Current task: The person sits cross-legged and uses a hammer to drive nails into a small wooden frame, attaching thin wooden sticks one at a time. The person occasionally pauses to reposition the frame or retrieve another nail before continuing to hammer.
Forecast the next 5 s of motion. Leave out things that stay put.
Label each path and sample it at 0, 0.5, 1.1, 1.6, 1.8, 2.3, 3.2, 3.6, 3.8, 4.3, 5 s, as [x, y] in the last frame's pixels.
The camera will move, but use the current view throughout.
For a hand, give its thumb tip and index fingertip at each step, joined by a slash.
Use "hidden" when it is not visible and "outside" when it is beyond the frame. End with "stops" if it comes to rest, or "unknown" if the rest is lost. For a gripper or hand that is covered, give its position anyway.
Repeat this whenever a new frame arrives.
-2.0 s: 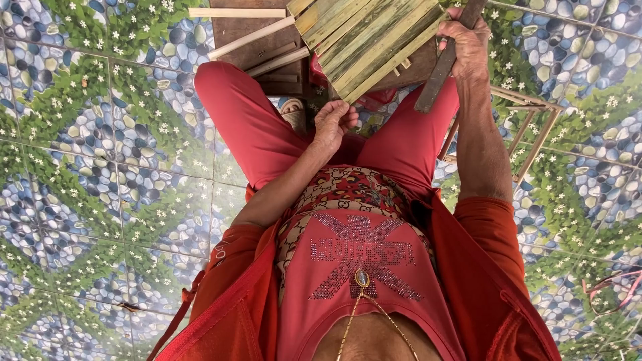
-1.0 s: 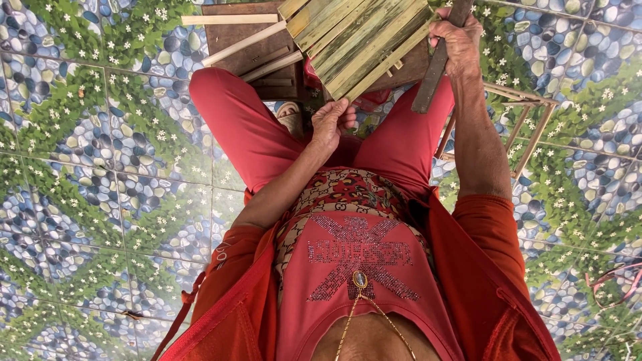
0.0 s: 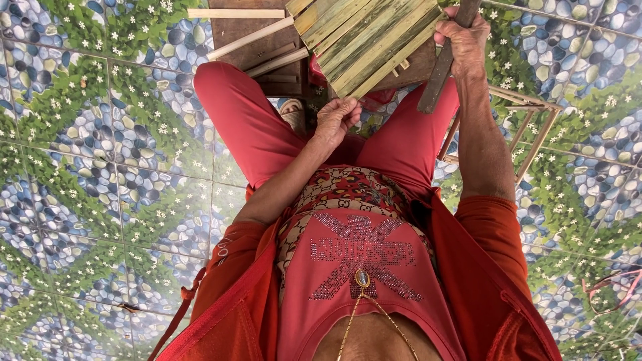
claw hammer with dark wooden handle: [452, 45] [451, 46] [450, 46] [445, 76] [415, 99] [414, 95] [413, 96] [437, 92] [423, 86] [417, 85] [419, 82]
right hand: [437, 22]/[446, 12] [435, 21]/[446, 13] [434, 22]/[445, 14] [428, 82]/[435, 85] [401, 110]/[417, 105] [401, 104]/[416, 97] [404, 107]/[420, 103] [419, 97]/[438, 94] [411, 92]/[427, 88] [397, 91]/[417, 84] [404, 86]/[421, 83]

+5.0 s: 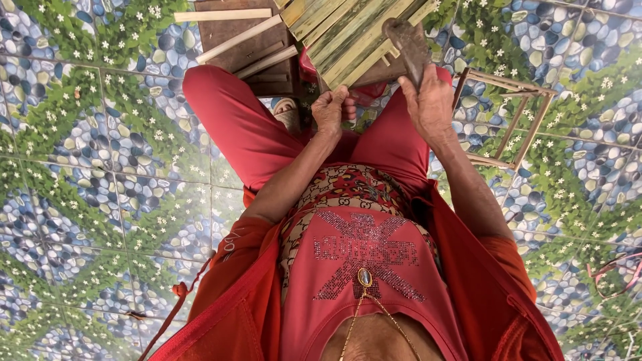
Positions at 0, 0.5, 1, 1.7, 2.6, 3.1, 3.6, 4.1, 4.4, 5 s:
claw hammer with dark wooden handle: [416, 72] [425, 65] [422, 72] [411, 77] [432, 71] [428, 71] [436, 76] [445, 68] [449, 69] [461, 113]
thin bamboo strip: [387, 45] [387, 46] [387, 44] [388, 47] [391, 48] [389, 45] [388, 62] [409, 60] [413, 66] [376, 54]
left hand: [345, 88]/[345, 99] [345, 88]/[347, 99] [345, 86]/[347, 98] [344, 84]/[347, 94] [346, 90]/[350, 98] [345, 83]/[352, 93] [349, 97]/[356, 106] [359, 115]/[359, 130] [371, 112]/[379, 128] [364, 71]/[386, 82]
right hand: [401, 77]/[418, 73] [410, 70]/[431, 42] [407, 74]/[422, 73] [395, 83]/[417, 82] [415, 73]/[434, 82] [410, 71]/[423, 79] [412, 72]/[416, 65] [412, 65]/[418, 49] [413, 61]/[412, 57] [447, 109]/[489, 66]

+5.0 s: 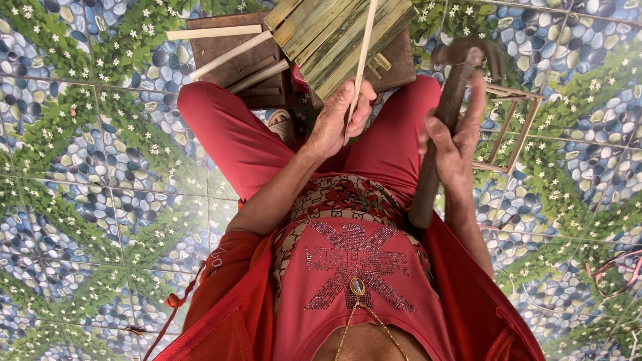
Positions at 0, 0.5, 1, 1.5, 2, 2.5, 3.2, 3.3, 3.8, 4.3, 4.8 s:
claw hammer with dark wooden handle: [445, 122] [429, 190] [450, 174] [503, 153] [490, 151] [488, 148] [478, 125] [477, 127] [480, 150] [486, 128] [499, 116]
thin bamboo strip: [361, 66] [359, 79] [361, 61] [392, 59] [395, 69] [401, 71] [399, 69] [401, 68] [407, 67] [403, 71] [374, 59]
left hand: [350, 84]/[372, 92] [345, 92]/[378, 112] [357, 106]/[368, 76] [366, 106]/[374, 77] [367, 104]/[372, 84] [370, 116]/[382, 94] [356, 115]/[364, 104] [359, 115]/[366, 101] [367, 114]/[371, 99] [359, 115]/[368, 107] [357, 109]/[366, 94]
right hand: [432, 118]/[470, 76] [481, 227]/[413, 191] [417, 167]/[426, 148] [486, 163]/[465, 148] [467, 165]/[446, 149] [462, 158]/[441, 147] [499, 129]/[463, 127] [487, 132]/[457, 132] [478, 149]/[454, 142] [514, 122]/[480, 127] [542, 104]/[512, 117]

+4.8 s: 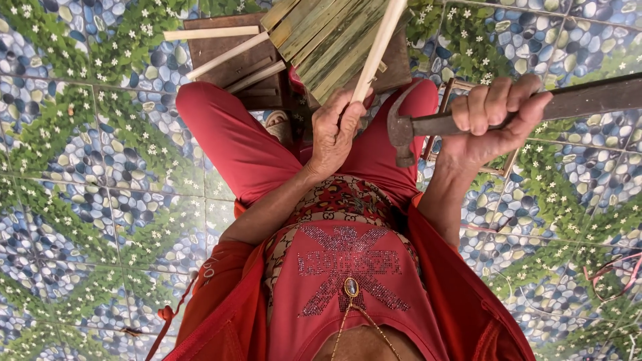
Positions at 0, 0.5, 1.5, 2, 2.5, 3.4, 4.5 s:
claw hammer with dark wooden handle: [502, 112] [500, 122] [470, 129] [444, 132] [410, 165] [420, 174] [359, 173]
thin bamboo strip: [376, 55] [392, 64] [408, 74] [407, 73] [408, 63] [411, 69] [400, 63]
left hand: [359, 106]/[368, 91] [358, 113]/[364, 89] [361, 110]/[372, 99] [365, 105]/[378, 91] [369, 93]/[378, 83] [366, 110]/[380, 95] [374, 104]/[386, 83]
right hand: [544, 100]/[514, 114] [543, 119]/[516, 133] [420, 152]/[432, 150] [396, 158]/[413, 147] [372, 163]/[390, 158] [386, 170]/[397, 166] [337, 164]/[350, 161]

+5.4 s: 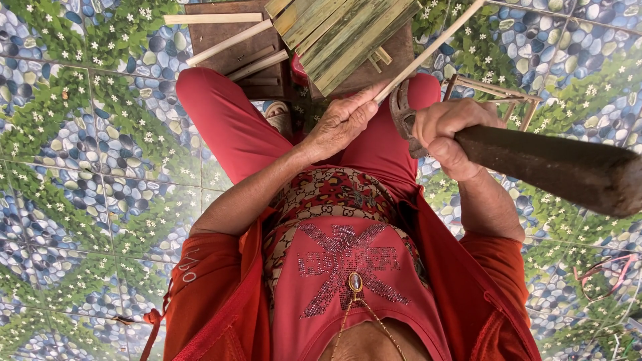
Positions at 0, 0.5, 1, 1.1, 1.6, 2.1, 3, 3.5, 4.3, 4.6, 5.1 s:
claw hammer with dark wooden handle: [480, 143] [420, 165] [389, 173] [379, 179] [390, 189] [378, 190] [364, 178] [501, 144] [490, 154] [493, 151] [497, 116]
thin bamboo strip: [416, 63] [416, 65] [409, 63] [411, 61] [418, 64] [413, 72] [399, 64] [382, 53] [392, 56] [403, 63] [402, 59]
left hand: [376, 105]/[390, 83] [376, 109]/[391, 85] [377, 105]/[389, 80] [375, 101]/[388, 77] [375, 100]/[394, 72] [373, 102]/[395, 77] [367, 97]/[374, 79] [357, 96]/[366, 63] [358, 108]/[369, 80] [365, 114]/[375, 88] [359, 108]/[370, 88]
right hand: [428, 141]/[435, 144] [384, 162]/[398, 160] [359, 165]/[371, 164] [358, 172]/[364, 166] [366, 179]/[373, 179] [354, 185]/[366, 178] [351, 172]/[349, 166] [463, 143]/[461, 136] [467, 155]/[454, 158] [471, 149]/[455, 151] [536, 104]/[503, 116]

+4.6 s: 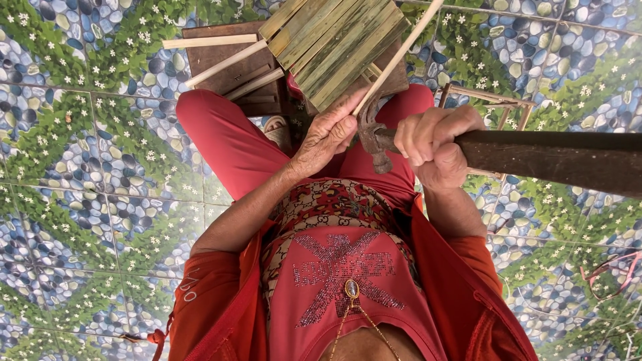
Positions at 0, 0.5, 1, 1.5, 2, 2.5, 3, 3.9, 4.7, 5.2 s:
claw hammer with dark wooden handle: [476, 150] [480, 116] [479, 138] [452, 111] [419, 117] [422, 119] [497, 128] [475, 134] [428, 157] [430, 142]
thin bamboo strip: [389, 68] [388, 64] [390, 63] [397, 66] [411, 66] [405, 66] [398, 66] [410, 80] [406, 66] [405, 84]
left hand: [355, 119]/[364, 94] [349, 114]/[358, 94] [353, 112]/[363, 89] [358, 107]/[372, 80] [363, 119]/[369, 91] [375, 119]/[383, 91] [364, 119]/[371, 91] [368, 121]/[378, 104] [374, 109]/[382, 88] [372, 112]/[382, 98]
right hand: [454, 150]/[441, 152] [516, 103]/[486, 116] [476, 134]/[453, 138] [410, 105]/[407, 92] [378, 96]/[387, 93] [388, 99]/[394, 95] [503, 137]/[492, 119] [426, 141]/[423, 124] [388, 149]/[395, 142] [393, 146]/[390, 131]

